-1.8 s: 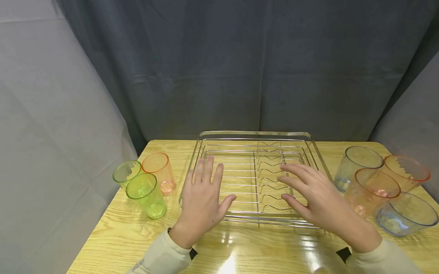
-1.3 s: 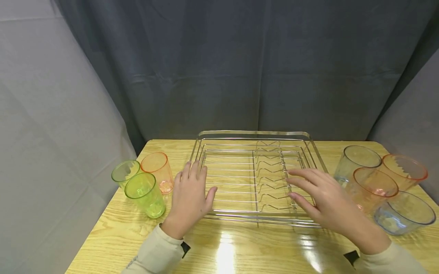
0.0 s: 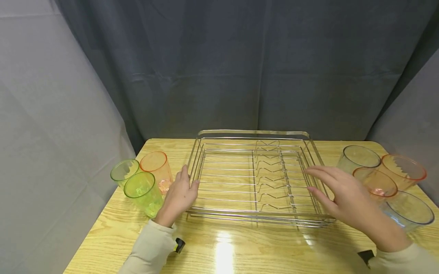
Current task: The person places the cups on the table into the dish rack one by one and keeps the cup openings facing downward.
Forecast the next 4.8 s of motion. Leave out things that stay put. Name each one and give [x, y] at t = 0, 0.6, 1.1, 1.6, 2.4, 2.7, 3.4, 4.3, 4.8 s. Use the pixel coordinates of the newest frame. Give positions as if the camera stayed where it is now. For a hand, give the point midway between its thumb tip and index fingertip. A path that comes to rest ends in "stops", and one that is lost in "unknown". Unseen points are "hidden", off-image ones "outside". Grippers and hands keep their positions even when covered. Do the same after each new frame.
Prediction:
translucent orange plastic cup: [372, 187] [372, 187] [372, 187] [372, 187] [372, 187] [372, 187] [372, 187] [352, 192] [351, 188]
right hand: [308, 177] [326, 172] [332, 172] [343, 170] [359, 173] [358, 173] [359, 177] [354, 181] [356, 181]

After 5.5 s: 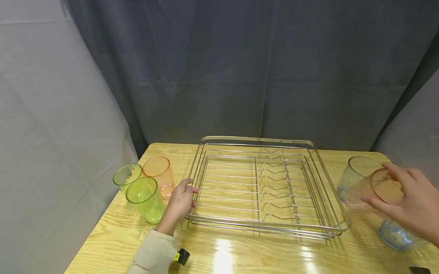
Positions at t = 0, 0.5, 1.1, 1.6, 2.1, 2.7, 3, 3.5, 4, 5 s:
translucent orange plastic cup: [375, 191] [374, 184] [369, 178] [346, 178] [333, 178] [323, 180] [314, 182] [305, 182] [308, 183] [291, 180]
left hand: [199, 180] [199, 180] [200, 180] [200, 181] [199, 181] [200, 181] [200, 181] [200, 181] [200, 181] [222, 173]
right hand: [374, 176] [376, 168] [376, 165] [349, 169] [335, 169] [327, 173] [318, 175] [311, 174] [315, 175] [299, 171]

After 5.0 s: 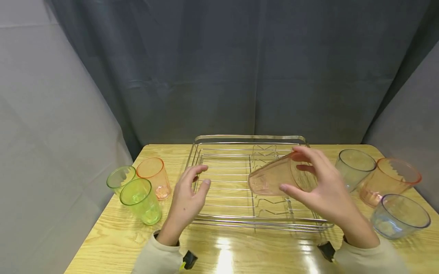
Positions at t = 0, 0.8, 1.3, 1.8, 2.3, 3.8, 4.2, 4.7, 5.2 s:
translucent orange plastic cup: [282, 176] [267, 178] [262, 183] [255, 186] [248, 188] [210, 185] [199, 178] [196, 157] [201, 152]
left hand: [215, 172] [248, 183] [247, 189] [240, 185] [233, 185] [201, 184] [193, 178] [191, 155] [199, 145]
right hand: [290, 167] [279, 168] [281, 168] [279, 171] [284, 172] [327, 179] stops

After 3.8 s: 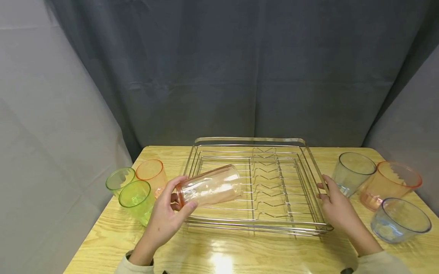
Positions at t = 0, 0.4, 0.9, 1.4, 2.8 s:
translucent orange plastic cup: [209, 187] [198, 180] [195, 159] [200, 154] [209, 152]
left hand: [200, 187] [192, 180] [190, 157] [198, 147] [213, 141]

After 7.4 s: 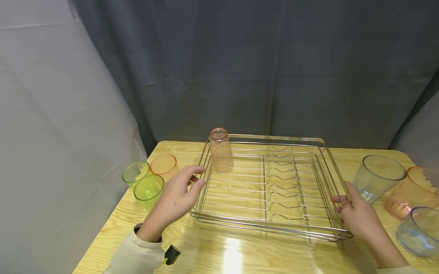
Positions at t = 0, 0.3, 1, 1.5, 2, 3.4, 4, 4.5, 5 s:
translucent blue-gray plastic cup: [377, 177] [377, 177] [377, 177] [377, 177] [377, 177] [377, 177] [377, 177] [364, 180] [366, 181]
left hand: [213, 174] [209, 174] [206, 174] stops
right hand: [346, 184] [347, 184] [342, 184] [344, 182] [368, 170] [374, 164] [372, 168] [367, 168] [366, 168]

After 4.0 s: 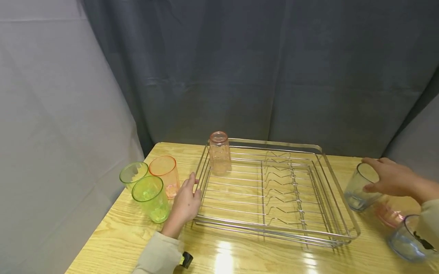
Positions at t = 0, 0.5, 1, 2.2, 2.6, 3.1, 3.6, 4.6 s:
translucent blue-gray plastic cup: [365, 186] [360, 187] [362, 187] [376, 161] [359, 170] [350, 176] [327, 179] [326, 186]
right hand: [366, 175] [362, 175] [361, 175] [390, 144] [365, 158] [353, 170] [337, 171] [336, 176]

